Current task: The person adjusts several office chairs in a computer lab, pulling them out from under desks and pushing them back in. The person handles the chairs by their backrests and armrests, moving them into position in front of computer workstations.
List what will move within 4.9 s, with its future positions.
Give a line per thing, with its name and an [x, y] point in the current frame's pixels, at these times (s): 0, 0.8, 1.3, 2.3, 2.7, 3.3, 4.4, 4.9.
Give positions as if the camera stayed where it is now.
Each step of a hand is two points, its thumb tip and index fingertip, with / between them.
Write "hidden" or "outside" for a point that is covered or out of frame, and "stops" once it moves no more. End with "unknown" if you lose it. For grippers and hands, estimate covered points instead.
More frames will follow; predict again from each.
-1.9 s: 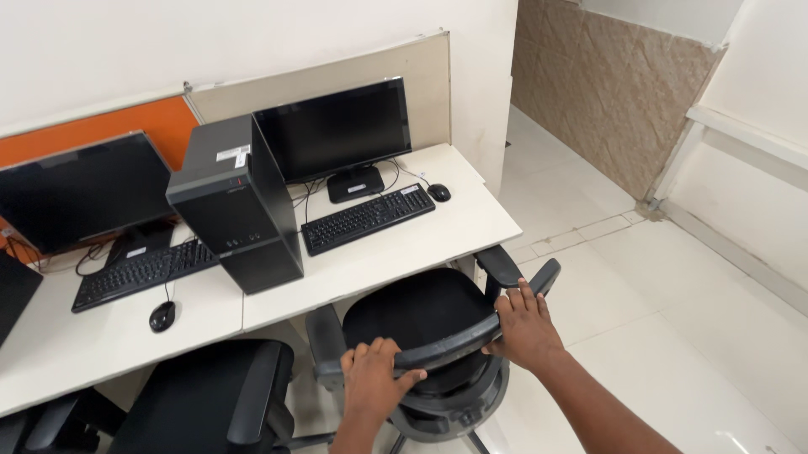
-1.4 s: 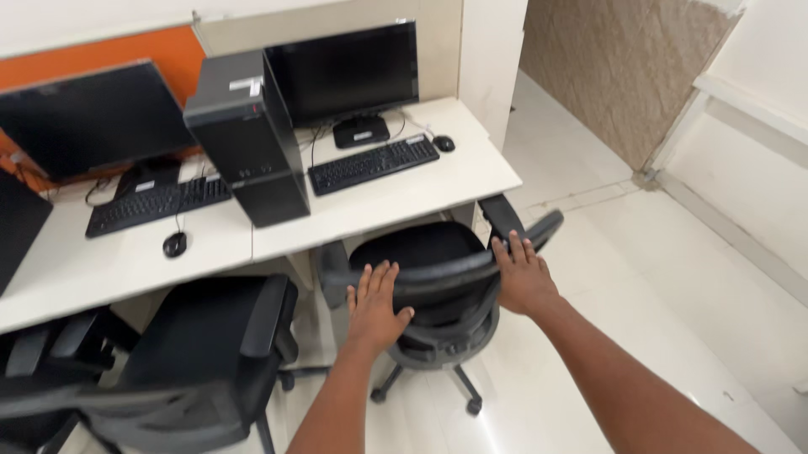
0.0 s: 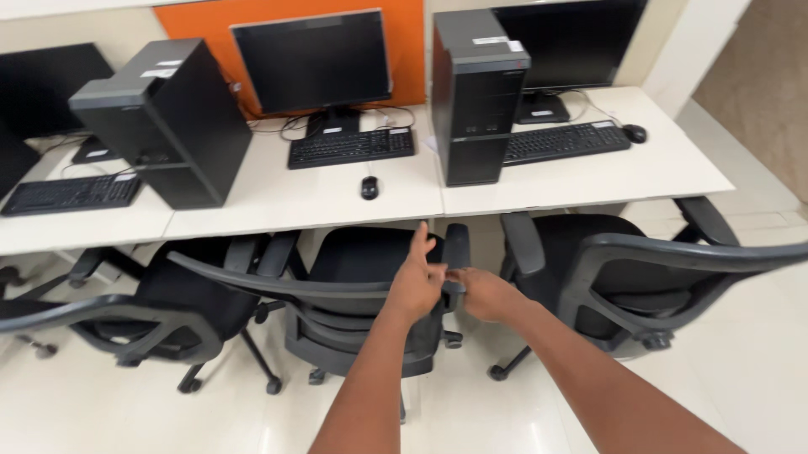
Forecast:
black office chair with wide slatted back: [360, 296] [364, 294] [366, 287] [363, 294] [372, 295] [372, 291] [389, 301] [389, 301]
left hand: [439, 274]/[419, 225] [324, 285]/[298, 280] [335, 274]/[308, 266] [325, 295]/[292, 288] [331, 294]/[304, 285] [332, 293]/[316, 284] [71, 309]/[77, 312] [54, 339]/[54, 321]
right hand: [476, 297]/[447, 272] [384, 275]/[406, 263] [391, 263]/[419, 254] [389, 287]/[411, 275] [401, 274]/[421, 274] [406, 274]/[422, 271] [165, 288]/[174, 286] [144, 325]/[155, 288]

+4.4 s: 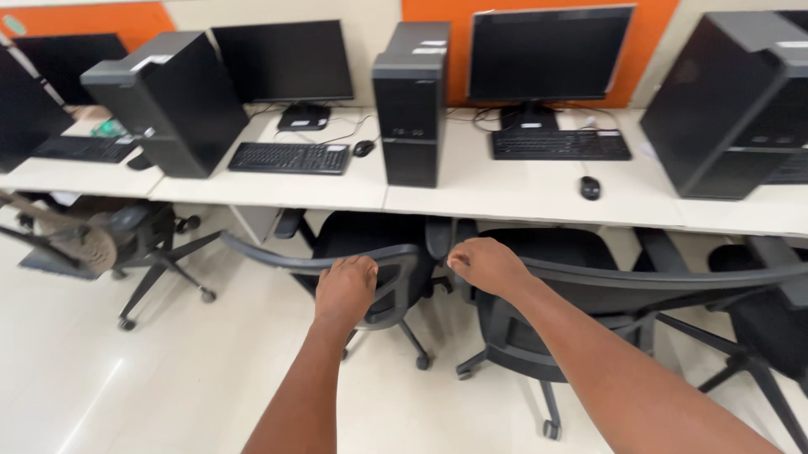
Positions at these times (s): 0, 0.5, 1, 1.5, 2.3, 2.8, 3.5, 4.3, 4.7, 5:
black office chair with curved mesh back: [372, 265] [359, 268] [363, 276] [359, 281] [309, 278] [303, 279] [307, 281] [300, 283] [311, 287] [313, 283]
left hand: [373, 269]/[372, 273] [322, 293]/[317, 276] [307, 297]/[297, 266] [293, 305]/[283, 286] [234, 309]/[222, 288] [211, 306]/[203, 283] [212, 305]/[206, 281] [203, 306]/[196, 285] [204, 308]/[198, 285] [206, 306]/[205, 281]
right hand: [454, 262]/[454, 261] [391, 293]/[392, 260] [366, 292]/[386, 270] [361, 303]/[381, 284] [300, 301]/[319, 280] [270, 298]/[292, 280] [274, 298]/[295, 280] [263, 296]/[285, 278] [266, 301]/[288, 284] [274, 300]/[297, 276]

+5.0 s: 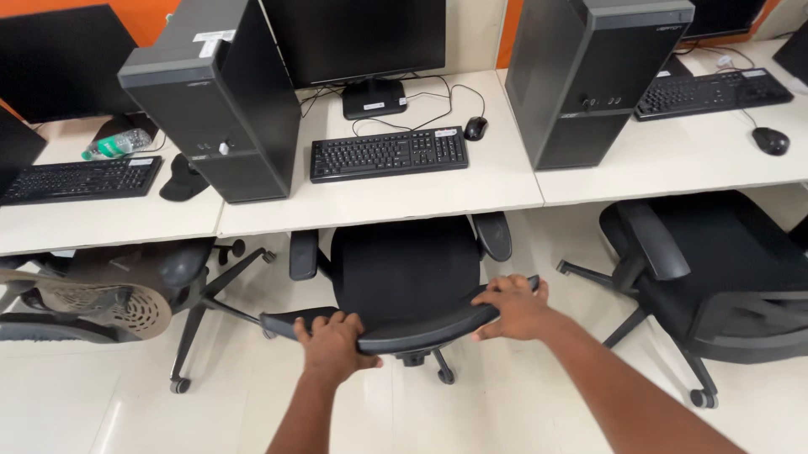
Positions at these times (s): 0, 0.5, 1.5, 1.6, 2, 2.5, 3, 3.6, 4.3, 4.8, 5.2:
black office chair with wide slatted back: [720, 277] [720, 277] [720, 277] [720, 277] [720, 277] [720, 277] [720, 277] [733, 285] [711, 296] [685, 271] [683, 264]
black office chair with curved mesh back: [407, 293] [409, 293] [411, 275] [410, 270] [416, 251] stops
left hand: [382, 368]/[362, 333] [402, 339]/[385, 335] [400, 331]/[391, 325] [404, 321]/[392, 317] [485, 280]/[486, 262] [750, 280]/[752, 273] outside outside outside outside/[771, 267] outside/[750, 269]
right hand: [475, 345]/[477, 305] [525, 311]/[511, 284] [509, 338]/[511, 281] [518, 318]/[515, 280] [620, 312]/[623, 275] outside outside outside outside outside outside

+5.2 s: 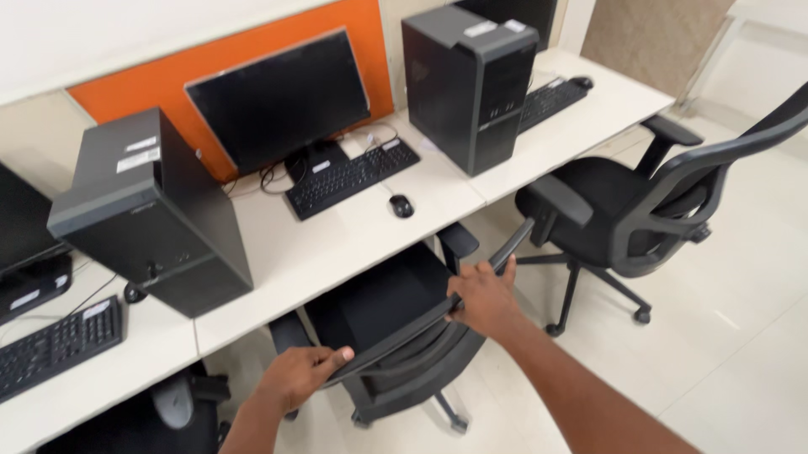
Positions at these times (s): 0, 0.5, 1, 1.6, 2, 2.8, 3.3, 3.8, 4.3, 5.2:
black office chair with curved mesh back: [625, 208] [625, 208] [625, 208] [625, 208] [646, 208] [626, 218] [630, 229] [617, 216] [620, 208] [620, 208]
black office chair with wide slatted back: [398, 328] [410, 332] [420, 330] [408, 307] stops
left hand: [353, 354]/[334, 376] [414, 302]/[396, 324] [451, 266]/[443, 286] [619, 199]/[605, 205] [706, 160]/[689, 166] [702, 206]/[666, 189] [672, 203]/[670, 225] [639, 188]/[637, 208] [682, 173]/[666, 193] [684, 179]/[672, 197]
right hand: [452, 322]/[454, 298] [471, 319]/[470, 294] [524, 283]/[496, 249] [708, 216]/[697, 169] [759, 204]/[749, 155] [747, 189]/[735, 163] [761, 211]/[738, 197] [728, 201]/[713, 187] [705, 203]/[698, 190] [730, 211]/[707, 174]

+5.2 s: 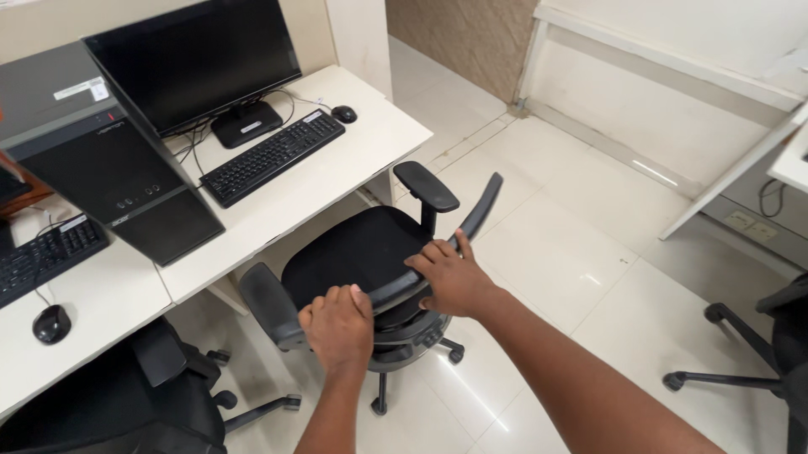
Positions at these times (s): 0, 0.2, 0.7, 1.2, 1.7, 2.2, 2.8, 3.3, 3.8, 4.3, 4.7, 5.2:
black office chair with curved mesh back: [372, 277] [378, 276] [369, 299] [443, 292] stops
black mesh-back office chair: [785, 353] [785, 353] [785, 353] [785, 353] [785, 353] outside outside outside outside outside outside hidden
left hand: [355, 288]/[354, 304] [351, 281]/[347, 294] [482, 269]/[465, 279] outside outside outside outside outside outside [699, 359]/[683, 329] [532, 354]/[514, 325] [350, 387]/[323, 356]
right hand: [426, 310]/[409, 262] [441, 311]/[417, 257] [762, 365]/[741, 299] outside outside outside outside outside outside outside [676, 344]/[676, 334] [452, 306]/[436, 267]

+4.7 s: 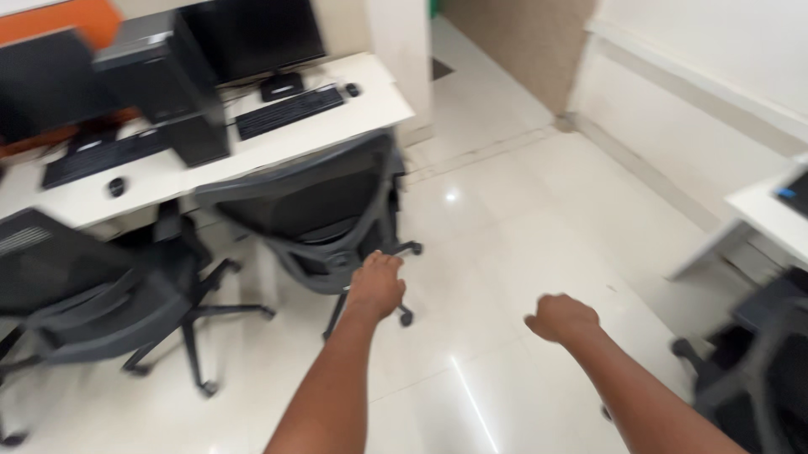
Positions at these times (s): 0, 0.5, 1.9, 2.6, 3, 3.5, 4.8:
black office chair with curved mesh back: [316, 221] [316, 221] [304, 215] [298, 208] [292, 200] [271, 190] [234, 189]
left hand: [400, 282]/[399, 261] [260, 254]/[253, 231] [269, 225]/[247, 207] [267, 223]/[244, 208] [254, 213]/[238, 195] [245, 208]/[230, 185] [64, 214]/[64, 199]
right hand: [531, 318]/[545, 317] [350, 228]/[354, 202] [314, 206]/[332, 184] [315, 207]/[328, 185] [309, 198]/[321, 175] [303, 193]/[314, 171] [152, 214]/[149, 179]

